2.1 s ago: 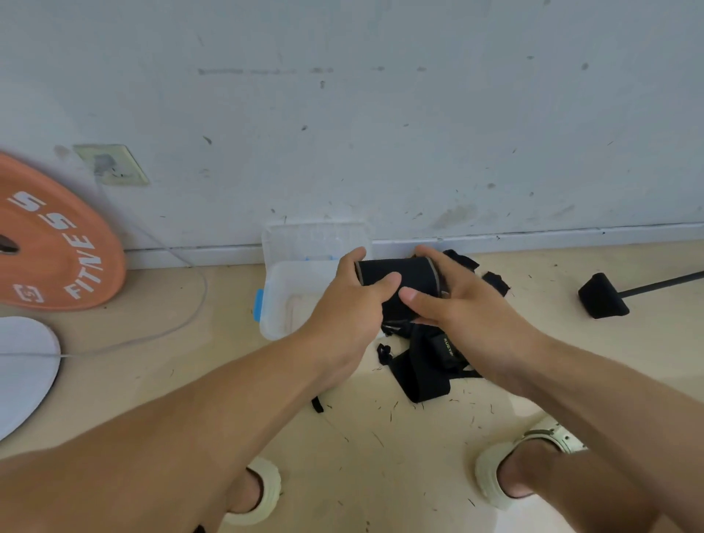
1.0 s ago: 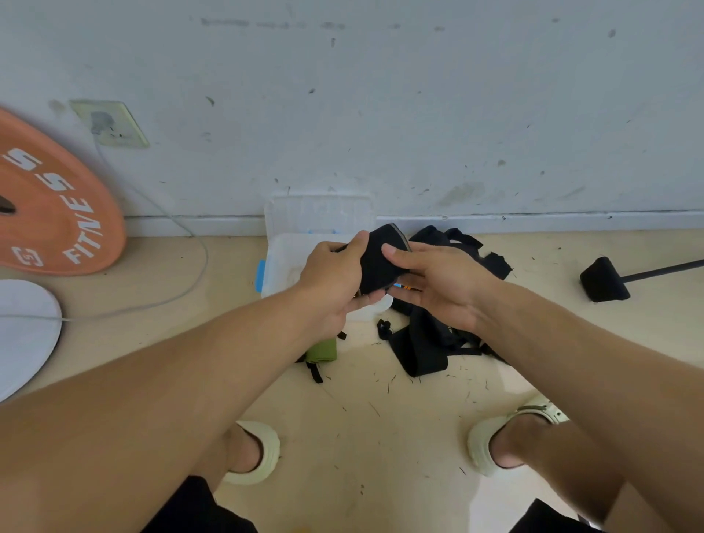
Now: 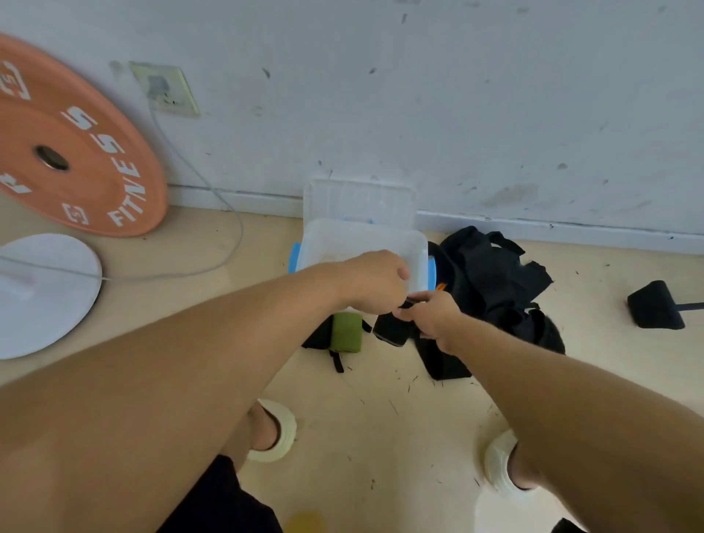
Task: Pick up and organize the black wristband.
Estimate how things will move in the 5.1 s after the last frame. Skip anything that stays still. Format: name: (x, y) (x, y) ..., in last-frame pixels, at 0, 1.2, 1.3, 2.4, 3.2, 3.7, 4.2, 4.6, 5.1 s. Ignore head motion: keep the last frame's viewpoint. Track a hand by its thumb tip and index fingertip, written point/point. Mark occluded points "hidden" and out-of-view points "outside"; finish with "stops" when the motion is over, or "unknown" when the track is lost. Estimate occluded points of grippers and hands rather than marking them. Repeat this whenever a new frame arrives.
rolled black wristband with grey trim: (394, 326) (385, 341) stops
black XUEYING wristband: (480, 334) (480, 334) (484, 330) (578, 264) (545, 207) (540, 207) (533, 219) (518, 219) (512, 277)
left hand: (394, 294)/(403, 275) (391, 332)/(386, 333) (399, 337)/(395, 342) (517, 309)/(517, 291) (549, 172)/(554, 178) (551, 183)/(529, 204) (528, 201)/(524, 219) (524, 214)/(520, 231) (556, 264)/(544, 261)
right hand: (395, 314)/(404, 303) (416, 318)/(413, 316) (443, 316)/(443, 310) (649, 239)/(643, 239) (580, 213)/(570, 212) (577, 242)/(570, 231) (570, 240)/(570, 234) (577, 243)/(577, 248) (542, 317)/(532, 235)

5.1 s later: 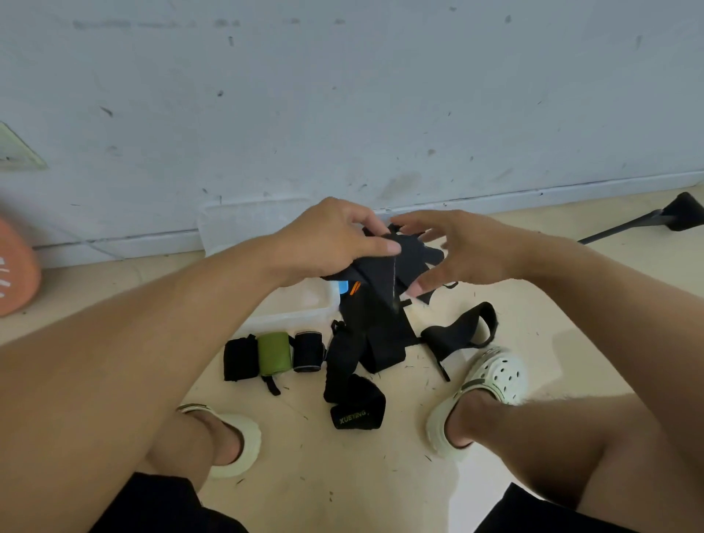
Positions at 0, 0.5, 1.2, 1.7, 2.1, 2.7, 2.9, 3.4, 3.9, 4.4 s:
black XUEYING wristband: (387, 264) (383, 258) (301, 308) (303, 306) (327, 291) (379, 249) (357, 246) (342, 254) (337, 246) (352, 249)
black XUEYING wristband: (352, 390) (352, 390) (352, 390) (352, 393) (420, 271) (432, 228) (411, 243) (428, 245) (396, 195) (414, 206)
left hand: (400, 246)/(392, 245) (384, 217)/(369, 199) (342, 268)/(337, 270) (339, 263)/(333, 265) (351, 241)/(344, 252) (385, 198)/(394, 204) (354, 182)/(360, 187) (348, 197)/(350, 212) (346, 189)/(353, 193) (356, 192)/(363, 195)
right hand: (406, 296)/(389, 223) (392, 249)/(396, 253) (355, 359)/(361, 350) (362, 385)/(368, 380) (429, 234)/(420, 243) (441, 140)/(416, 162) (406, 206)/(389, 245) (408, 207)/(410, 205) (413, 217)/(388, 200) (427, 180)/(421, 207)

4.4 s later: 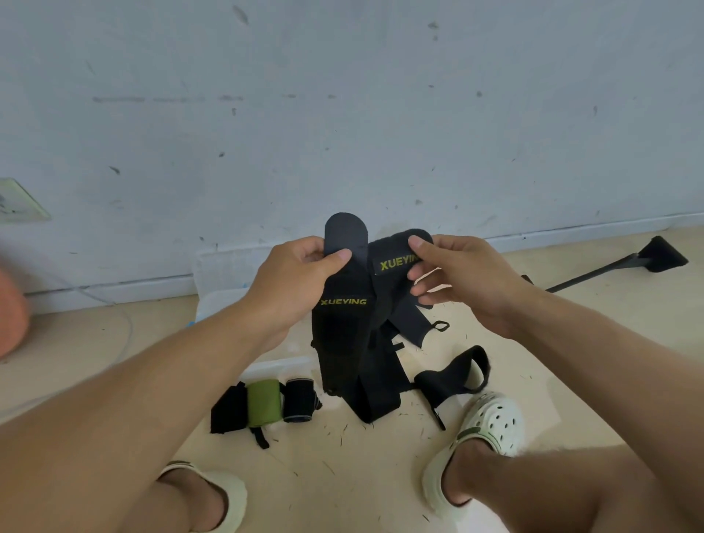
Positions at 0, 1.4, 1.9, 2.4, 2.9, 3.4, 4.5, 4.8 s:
black XUEYING wristband: (342, 302) (335, 255) (363, 265) (357, 278) (355, 264) (351, 237) (371, 243) (377, 248)
black XUEYING wristband: (396, 269) (392, 310) (416, 364) (444, 367) (410, 332) (375, 326) (370, 330) (369, 331)
left hand: (346, 249)/(352, 250) (312, 221)/(324, 228) (345, 217)/(359, 238) (334, 233)/(340, 235) (343, 247)/(338, 229) (349, 245)/(334, 219) (379, 275)/(354, 226) (376, 280)/(361, 225)
right hand: (410, 238)/(406, 262) (396, 270)/(379, 263) (394, 250)/(386, 267) (394, 280)/(383, 285) (398, 265)/(383, 262) (388, 266)/(398, 270) (386, 271)/(389, 263) (383, 278)/(388, 268)

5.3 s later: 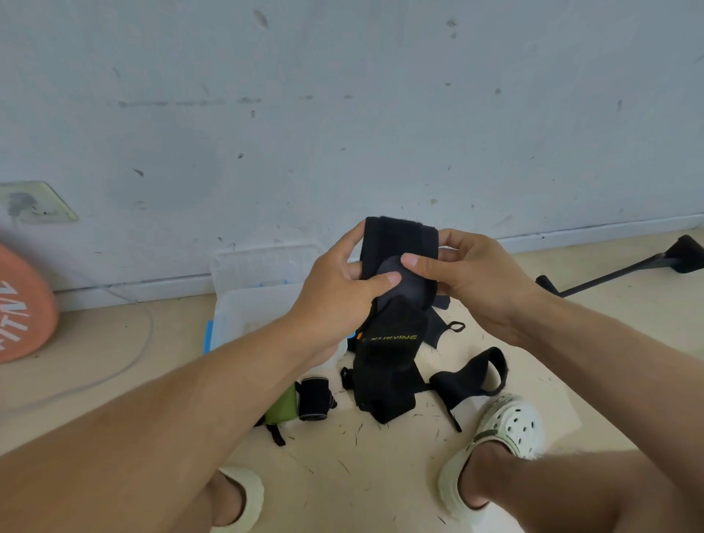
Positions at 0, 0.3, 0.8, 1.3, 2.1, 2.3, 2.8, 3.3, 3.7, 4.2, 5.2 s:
black XUEYING wristband: (398, 240) (398, 241) (353, 248) (342, 317) (385, 326) (376, 306) (432, 286) (387, 293) (410, 278) (395, 272) (396, 260)
black XUEYING wristband: (393, 330) (393, 337) (389, 303) (388, 312) (323, 369) (475, 361) (457, 358) (362, 372) (373, 377) (374, 354) (372, 354)
left hand: (398, 273)/(383, 218) (394, 266)/(394, 262) (385, 254)/(379, 254) (375, 256)/(376, 261) (364, 289)/(369, 301) (341, 269)/(358, 269) (403, 325)/(415, 252) (360, 284)/(373, 267) (435, 328)/(418, 237) (402, 272)/(405, 265) (397, 251)/(392, 230)
right hand: (406, 257)/(407, 251) (407, 257)/(407, 245) (395, 279)/(396, 284) (397, 279)/(400, 294) (427, 350)/(422, 341) (437, 331)/(441, 339) (433, 258)/(413, 262) (418, 291)/(411, 302) (422, 250)/(416, 238) (409, 269)/(410, 249) (419, 263)/(414, 214)

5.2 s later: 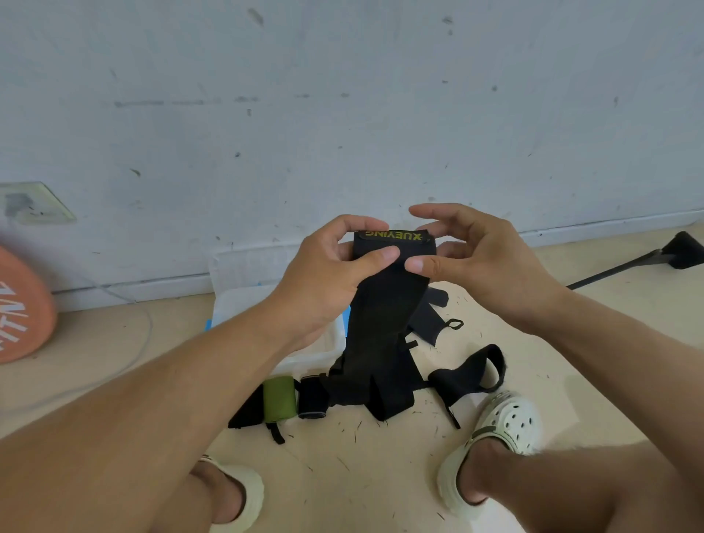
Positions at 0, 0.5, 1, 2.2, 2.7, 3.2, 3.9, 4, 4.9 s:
black XUEYING wristband: (393, 258) (397, 262) (391, 261) (387, 260) (388, 260) (391, 256) (389, 252) (388, 252) (385, 243)
black XUEYING wristband: (368, 352) (382, 355) (378, 354) (368, 359) (378, 359) (381, 344) (383, 338) (382, 338) (382, 328)
left hand: (393, 250)/(388, 229) (403, 250)/(394, 247) (389, 245)/(385, 240) (393, 260)/(380, 237) (379, 238)/(384, 245) (393, 256)/(381, 235) (382, 230)/(396, 247) (381, 234)/(394, 246) (393, 253)/(385, 236)
right hand: (415, 262)/(410, 212) (411, 265)/(409, 247) (413, 273)/(404, 241) (396, 262)/(396, 263) (403, 271)/(390, 238) (409, 266)/(406, 241) (401, 264)/(409, 242) (402, 268)/(407, 244) (405, 262)/(398, 222)

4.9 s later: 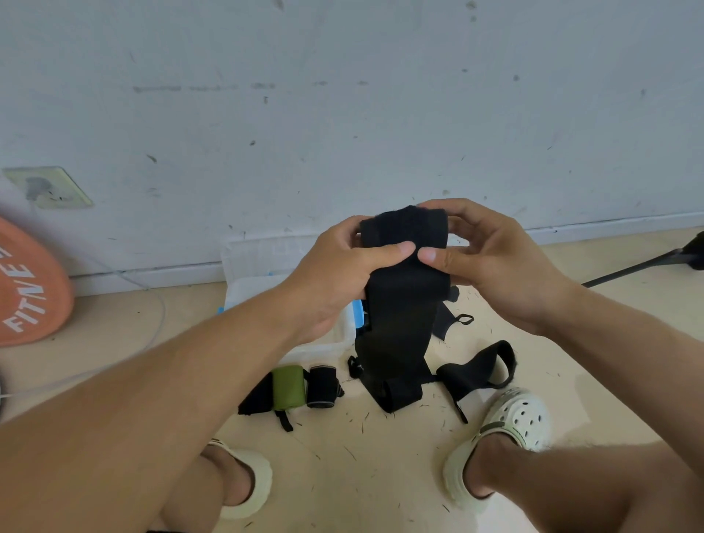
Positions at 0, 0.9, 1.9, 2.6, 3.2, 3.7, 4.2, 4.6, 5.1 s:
black XUEYING wristband: (404, 233) (399, 229) (403, 238) (348, 206) hidden hidden hidden hidden hidden
black XUEYING wristband: (398, 319) (394, 301) (400, 314) (371, 269) (389, 270) (399, 271) (396, 257) (399, 265) (397, 251)
left hand: (411, 243)/(402, 226) (404, 253)/(396, 221) (397, 220)/(406, 238) (347, 199)/(342, 206) (397, 261)/(393, 217) (402, 247)/(396, 234) (395, 236)/(394, 222) (406, 266)/(402, 220) (403, 240)/(397, 226)
right hand: (424, 252)/(418, 212) (429, 242)/(412, 214) (416, 265)/(420, 216) (380, 280)/(399, 289) (412, 232)/(393, 230) (408, 259)/(412, 211) (417, 247)/(403, 211) (419, 251)/(398, 225) (414, 270)/(412, 203)

